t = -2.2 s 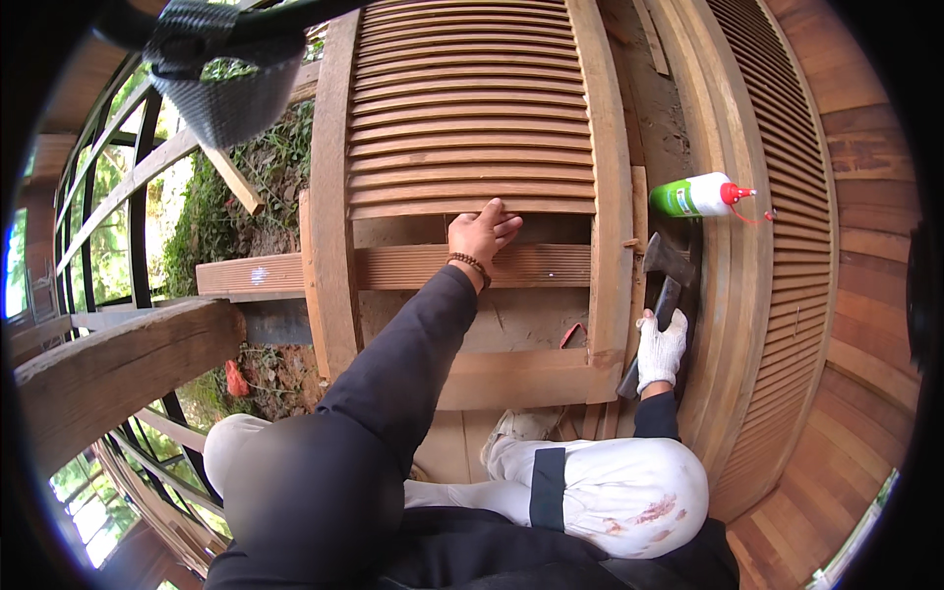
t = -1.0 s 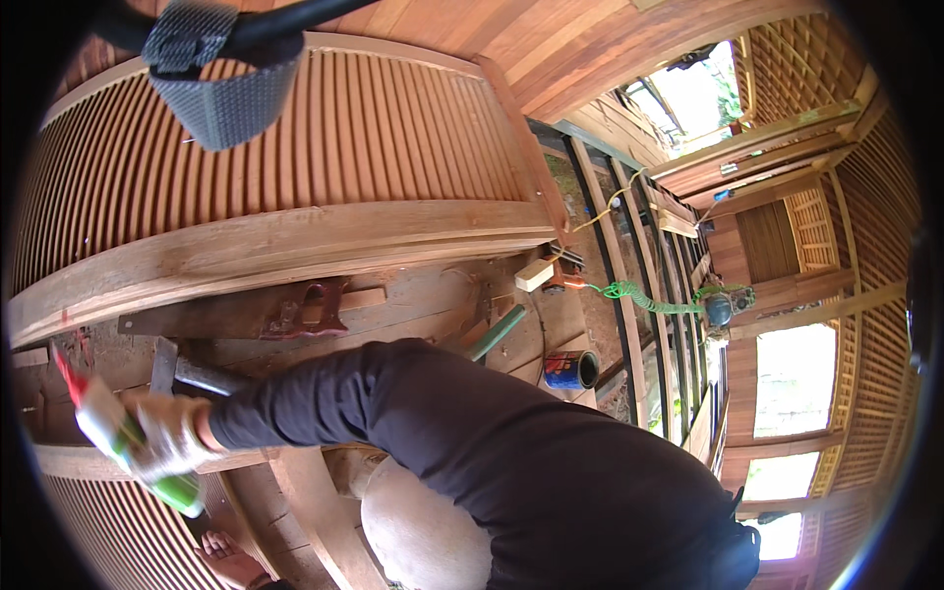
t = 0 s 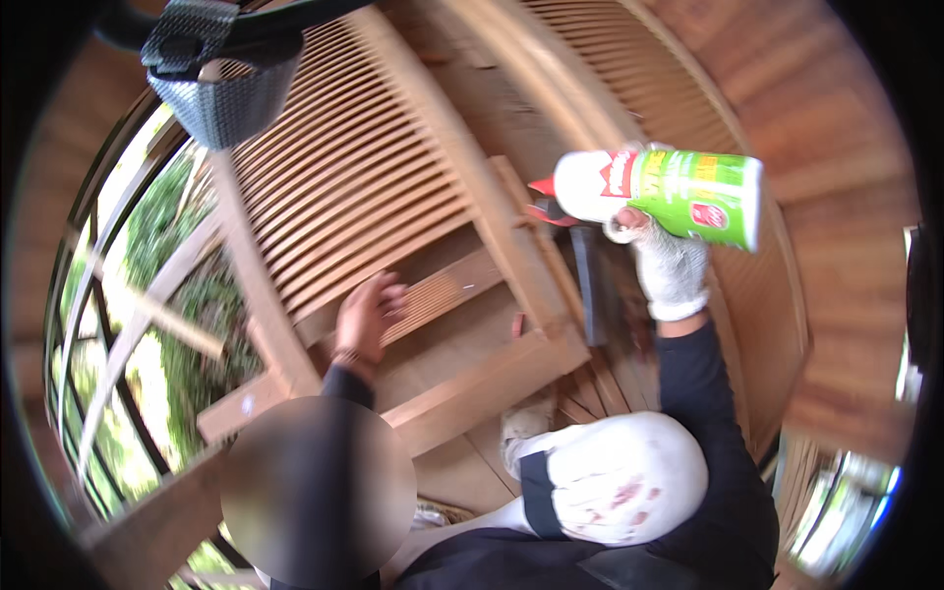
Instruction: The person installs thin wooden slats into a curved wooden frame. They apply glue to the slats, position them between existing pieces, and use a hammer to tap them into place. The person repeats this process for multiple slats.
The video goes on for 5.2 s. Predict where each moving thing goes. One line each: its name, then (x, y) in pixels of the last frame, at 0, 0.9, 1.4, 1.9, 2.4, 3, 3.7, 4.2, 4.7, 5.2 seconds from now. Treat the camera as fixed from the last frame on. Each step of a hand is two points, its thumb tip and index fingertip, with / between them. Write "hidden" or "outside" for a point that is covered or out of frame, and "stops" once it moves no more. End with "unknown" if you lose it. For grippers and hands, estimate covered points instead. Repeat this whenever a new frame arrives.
green and white glue bottle with red nozzle: (656, 192) (455, 165) (396, 195) (411, 181) (564, 110) (548, 150) (522, 139) stops
single thin wooden slat: (386, 271) (357, 280) (353, 281) (354, 280) (362, 276) (361, 278) (356, 276) (362, 269) (363, 270) (357, 275)
left hand: (375, 274)/(393, 276) (365, 262)/(377, 268) (370, 258)/(378, 263) (367, 260)/(377, 264) (365, 264)/(376, 270) (365, 269)/(376, 277) (344, 280)/(358, 287) (348, 281)/(367, 284) (351, 282)/(377, 284) (359, 281)/(384, 283)
right hand: (623, 209)/(636, 161) (448, 203)/(455, 172) (407, 223)/(404, 186) (418, 213)/(421, 179) (547, 126)/(567, 98) (534, 155)/(522, 136) (484, 240)/(489, 180) (488, 253)/(494, 194) stops

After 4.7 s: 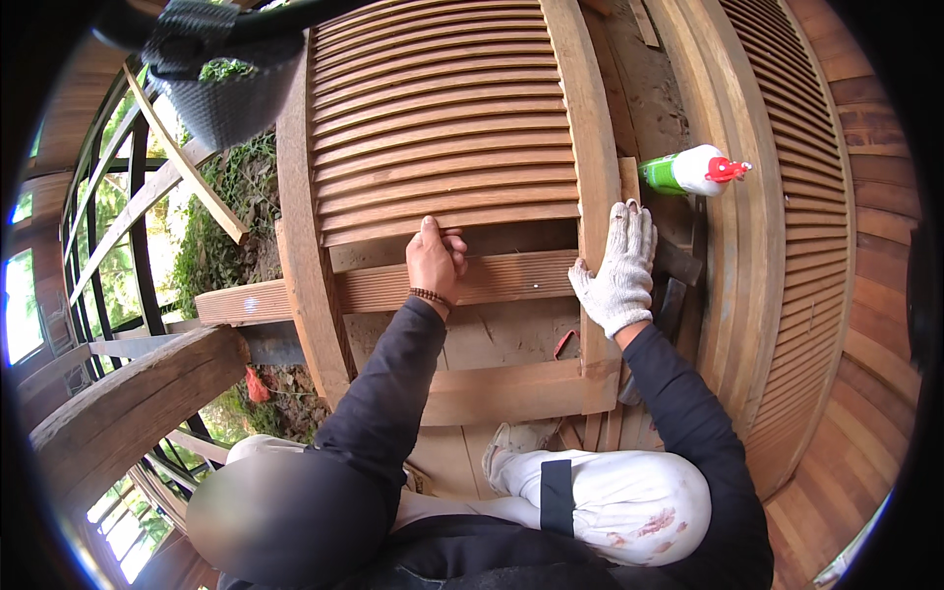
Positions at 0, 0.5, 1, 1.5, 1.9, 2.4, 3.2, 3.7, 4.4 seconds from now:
single thin wooden slat: (450, 221) (439, 223) (435, 226) (422, 227) (446, 214) stops
bundle of thin wooden slats: hidden hidden hidden hidden hidden hidden (595, 424) (589, 429) (640, 390)
left hand: (425, 214)/(452, 227) (435, 216)/(460, 230) (403, 213)/(423, 225) (317, 262)/(294, 256) (318, 258)/(297, 254) (308, 258)/(289, 252) (321, 267)/(278, 236) (314, 270)/(276, 237) (316, 273)/(278, 245)
right hand: (585, 262)/(623, 204) (587, 259)/(626, 203) (597, 254)/(629, 199) (446, 290)/(426, 244) (341, 266)/(352, 235) (435, 280)/(442, 258) (608, 446)/(623, 441) (581, 444)/(620, 421) (621, 425)/(644, 419)

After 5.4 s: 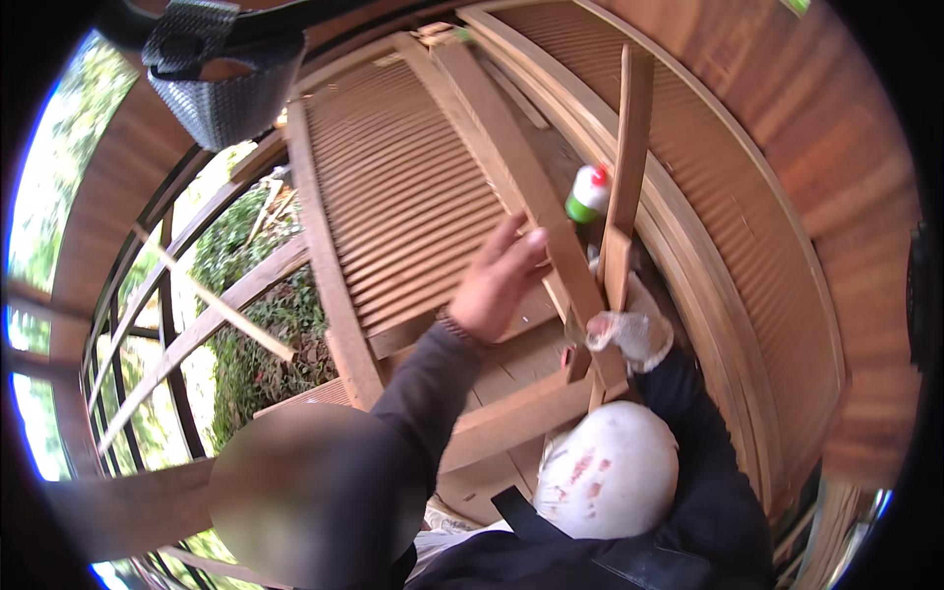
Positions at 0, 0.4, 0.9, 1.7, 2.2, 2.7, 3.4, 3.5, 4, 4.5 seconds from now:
bundle of thin wooden slats: (597, 258) (465, 253) (519, 233) (605, 195) (626, 211) (619, 208) (374, 313) (363, 318) (374, 330) (384, 332)
hand saw with reddish-brown handle: hidden hidden hidden hidden hidden hidden (657, 324) (657, 322) (678, 313) (671, 314)
left hand: (528, 233)/(541, 211) (475, 269)/(504, 255) (474, 280)/(492, 255) (604, 280)/(589, 222) (604, 279)/(602, 249) (619, 263)/(617, 216) (389, 301)/(380, 299) (373, 301)/(366, 302) (386, 311)/(380, 314) (401, 316)/(395, 318)
right hand: (586, 326)/(586, 275) (512, 345)/(498, 314) (535, 213)/(526, 203) (567, 191)/(587, 162) (568, 227)/(595, 184) (567, 219)/(596, 176) (668, 367)/(687, 348) (667, 373)/(684, 357) (706, 370)/(714, 383) (666, 371)/(686, 360)

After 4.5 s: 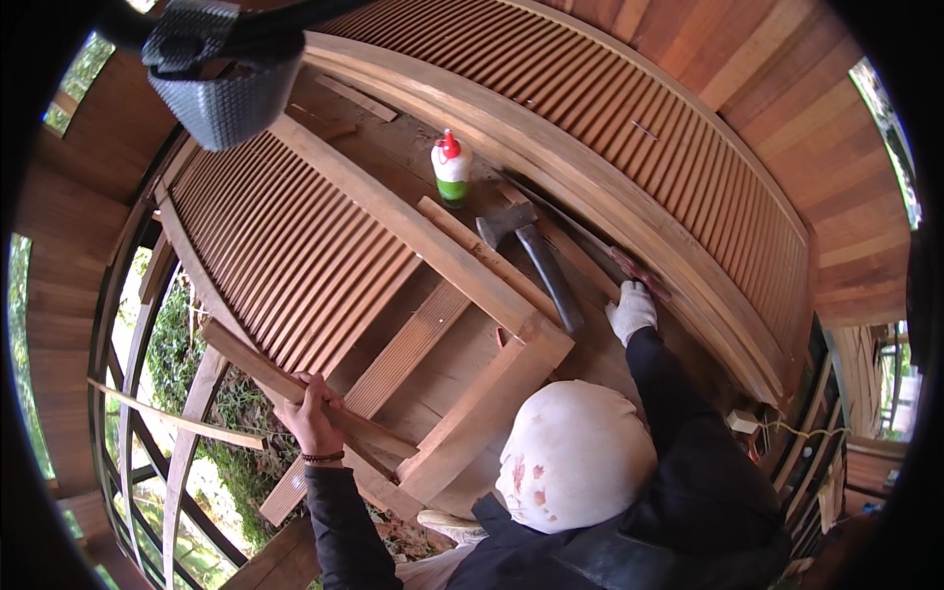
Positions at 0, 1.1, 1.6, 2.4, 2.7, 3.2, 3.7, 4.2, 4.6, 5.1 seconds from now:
bundle of thin wooden slats: (307, 395) (342, 355) (218, 396) (233, 440) (237, 430) (230, 431) (249, 445) (377, 373) (383, 375) (387, 357)
left hand: (315, 373)/(311, 378) (337, 340)/(340, 312) (231, 397)/(229, 399) (227, 433)/(216, 433) (228, 432)/(224, 436) (219, 430)/(223, 433) (233, 442)/(238, 446) (346, 377)/(351, 372) (351, 378)/(361, 375) (382, 394)/(361, 378)
right hand: (611, 302)/(627, 283) (486, 347)/(480, 309) (322, 429)/(293, 389) (269, 459)/(254, 445) (284, 447)/(277, 435) (281, 450)/(281, 439) (289, 448)/(288, 440) (413, 359)/(406, 347) (415, 359)/(409, 348) (406, 362)/(402, 355)

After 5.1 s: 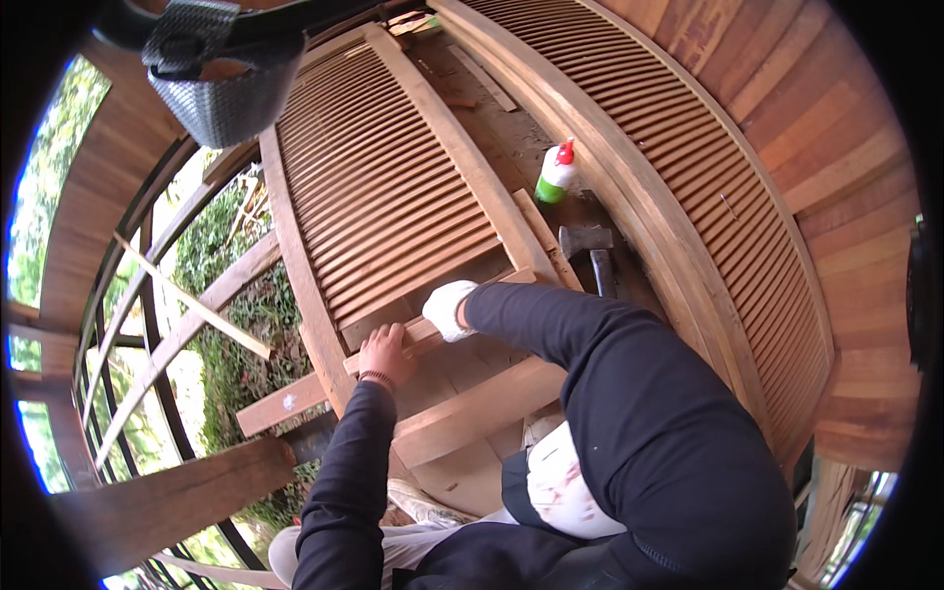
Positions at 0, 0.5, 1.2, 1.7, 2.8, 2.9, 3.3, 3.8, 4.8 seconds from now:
bundle of thin wooden slats: (435, 322) (444, 320) (411, 256) (552, 192) (560, 186) (563, 189) (506, 247) (377, 376) (461, 358)
left hand: (415, 353)/(402, 330) (405, 355)/(388, 347) (398, 293)/(345, 243) (590, 203)/(584, 156) (592, 200)/(579, 179) (590, 202)/(577, 182) (527, 259)/(514, 245) (418, 355)/(406, 354) (516, 367)/(507, 364)
right hand: (451, 332)/(449, 325) (436, 325)/(438, 325) (440, 276)/(442, 256) (495, 248)/(496, 205) (507, 236)/(512, 193) (505, 237)/(511, 196) (464, 323)/(454, 292) (543, 302)/(542, 276) (601, 360)/(621, 336)

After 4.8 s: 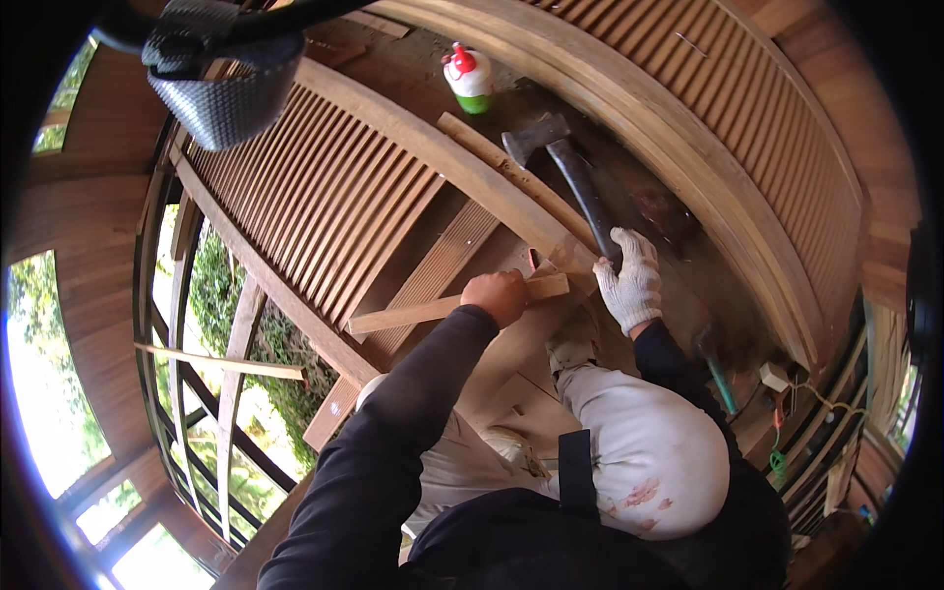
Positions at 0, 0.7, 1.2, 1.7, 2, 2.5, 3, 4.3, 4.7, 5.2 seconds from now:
bundle of thin wooden slats: (460, 305) (432, 237) (460, 219) (365, 209) (365, 213) (369, 207) (368, 206) (364, 197) (376, 179) (373, 179)
hand saw with reddish-brown handle: (637, 184) (635, 183) (661, 232) (644, 297) (563, 252) (509, 210) (492, 206) (503, 182) (553, 160) (512, 153)
left hand: (517, 292)/(509, 291) (477, 213)/(466, 211) (476, 222)/(465, 214) (431, 172)/(407, 173) (430, 155)/(400, 169) (418, 141)/(401, 164) (413, 142)/(397, 157) (433, 142)/(414, 135) (421, 145)/(402, 138) (403, 134)/(395, 139)
right hand: (601, 257)/(615, 225) (647, 238)/(659, 220) (670, 266)/(677, 267) (665, 376)/(674, 376) (620, 352)/(625, 345) (568, 367)/(580, 304) (559, 314)/(562, 294) (577, 296)/(584, 284) (592, 286)/(596, 273) (549, 285)/(552, 272)

